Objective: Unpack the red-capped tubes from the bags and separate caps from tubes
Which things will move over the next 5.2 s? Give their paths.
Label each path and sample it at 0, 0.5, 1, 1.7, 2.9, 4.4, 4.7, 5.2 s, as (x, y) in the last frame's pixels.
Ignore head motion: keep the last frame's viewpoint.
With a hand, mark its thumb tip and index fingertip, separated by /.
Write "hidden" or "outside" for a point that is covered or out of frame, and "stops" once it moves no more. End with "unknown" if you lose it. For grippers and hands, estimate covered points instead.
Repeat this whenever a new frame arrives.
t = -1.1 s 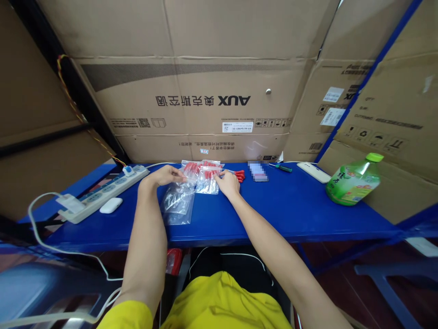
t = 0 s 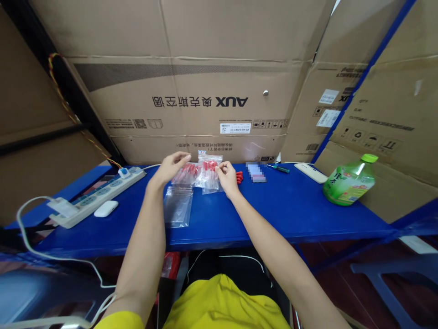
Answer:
clear zip bag: (209, 171) (199, 182) (207, 179) (210, 177) (220, 170) (210, 166) (211, 165) (212, 162)
bunch of red-capped tubes: (209, 169) (207, 179) (210, 178) (215, 176) (220, 166) stops
left hand: (192, 160)/(191, 159) (207, 165)/(206, 165) (218, 167)/(215, 173) (214, 167)/(211, 172) (215, 163)/(214, 173) (215, 162)/(209, 164) stops
right hand: (215, 167)/(219, 169) (213, 169)/(211, 170) (217, 171)/(216, 173) (216, 168)/(218, 172) (229, 168)/(222, 158) (219, 171)/(220, 161) (218, 174)/(220, 163) (220, 171)/(222, 160)

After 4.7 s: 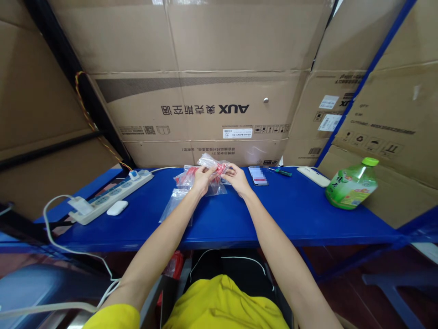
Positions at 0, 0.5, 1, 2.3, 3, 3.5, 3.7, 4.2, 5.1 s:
clear zip bag: (213, 167) (214, 164) (216, 165) (214, 167) (213, 166) (199, 165) (201, 165) (202, 165) (211, 167)
bunch of red-capped tubes: (218, 169) (220, 168) (221, 167) (221, 168) (222, 168) (238, 166) (238, 168) (238, 172) (237, 175)
left hand: (219, 166)/(214, 166) (219, 165)/(213, 164) (219, 168)/(213, 162) (223, 173)/(220, 171) (223, 168)/(218, 170) (201, 157)/(199, 162) (204, 160)/(201, 163) (205, 162)/(203, 165) (213, 166)/(209, 165)
right hand: (221, 176)/(223, 166) (223, 173)/(224, 164) (224, 172)/(226, 162) (224, 171)/(225, 166) (222, 170)/(223, 168) (237, 166)/(237, 166) (239, 169)/(238, 169) (240, 171)/(238, 172) (236, 173)/(236, 170)

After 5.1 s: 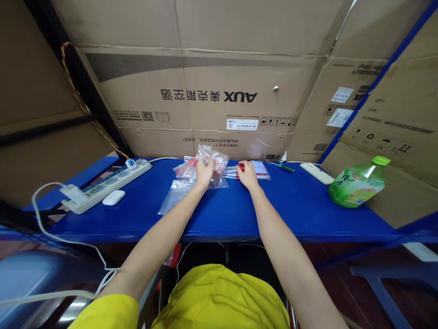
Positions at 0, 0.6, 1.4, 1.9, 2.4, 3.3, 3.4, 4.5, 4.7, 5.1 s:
clear zip bag: (212, 159) (214, 158) (215, 157) (217, 157) (222, 157) stops
right hand: (238, 167)/(238, 164) (238, 167)/(239, 162) (238, 167)/(238, 161) (237, 156)/(232, 160) (239, 154)/(239, 158) (226, 161)/(230, 162) (226, 161)/(230, 162) (230, 161)/(232, 165) stops

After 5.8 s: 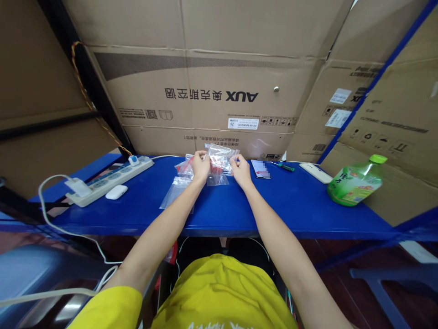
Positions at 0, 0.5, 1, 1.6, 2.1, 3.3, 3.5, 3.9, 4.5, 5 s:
clear zip bag: (221, 157) (221, 157) (222, 158) (222, 158) (221, 158) (219, 180) (220, 180) (215, 178) stops
left hand: (206, 158)/(206, 153) (207, 158)/(206, 153) (208, 157)/(208, 153) (207, 157)/(209, 153) (208, 157)/(208, 155) (225, 159)/(224, 162) (225, 158)/(223, 162) (218, 154)/(216, 159) (223, 159)/(221, 163) (222, 158)/(219, 163)
right hand: (230, 159)/(232, 163) (230, 160)/(232, 163) (231, 159)/(233, 163) (232, 159)/(232, 162) (233, 157)/(232, 161) (226, 161)/(226, 164) stops

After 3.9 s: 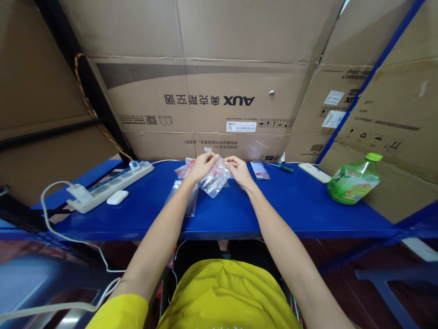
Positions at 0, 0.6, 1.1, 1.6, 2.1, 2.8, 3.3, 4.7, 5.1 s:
clear zip bag: (216, 179) (213, 182) (213, 179) (216, 179) (205, 179) (180, 186) (176, 193) stops
left hand: (218, 156)/(216, 162) (223, 162)/(221, 165) (221, 160)/(219, 165) (220, 160)/(217, 164) (210, 158)/(207, 164) (186, 172)/(180, 171) (182, 159)/(179, 161) (221, 162)/(217, 169) (221, 163)/(216, 170)
right hand: (223, 163)/(224, 163) (222, 165)/(224, 168) (222, 164)/(224, 168) (222, 164)/(223, 168) (215, 168)/(217, 165) (221, 173)/(226, 170) (220, 179)/(220, 176) (222, 167)/(222, 169) (223, 169)/(222, 172)

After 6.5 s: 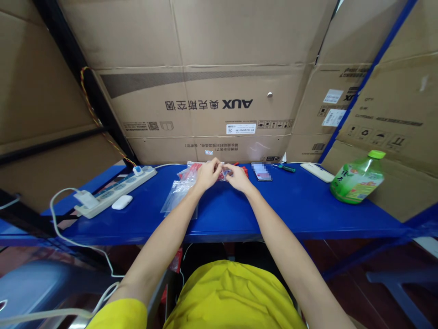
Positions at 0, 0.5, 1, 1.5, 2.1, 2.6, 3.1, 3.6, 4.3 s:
clear zip bag: (222, 173) (222, 170) (219, 163) (216, 162) stops
bunch of red-capped tubes: (224, 174) (224, 168) (223, 162) (223, 163) (224, 164) (225, 165) (229, 167) (228, 168) (232, 165)
left hand: (221, 165)/(220, 170) (222, 163)/(221, 166) (215, 153)/(220, 163) (221, 158)/(219, 161) (222, 159)/(217, 161) (219, 158)/(216, 159) (222, 160)/(218, 159) (221, 161)/(217, 161) (214, 159)/(209, 156)
right hand: (226, 177)/(219, 169) (220, 179)/(216, 169) (224, 166)/(227, 155) (223, 170)/(225, 160) (224, 169)/(226, 161) (224, 169)/(224, 163) (223, 173)/(224, 165) (224, 173)/(224, 167) (228, 170)/(229, 163)

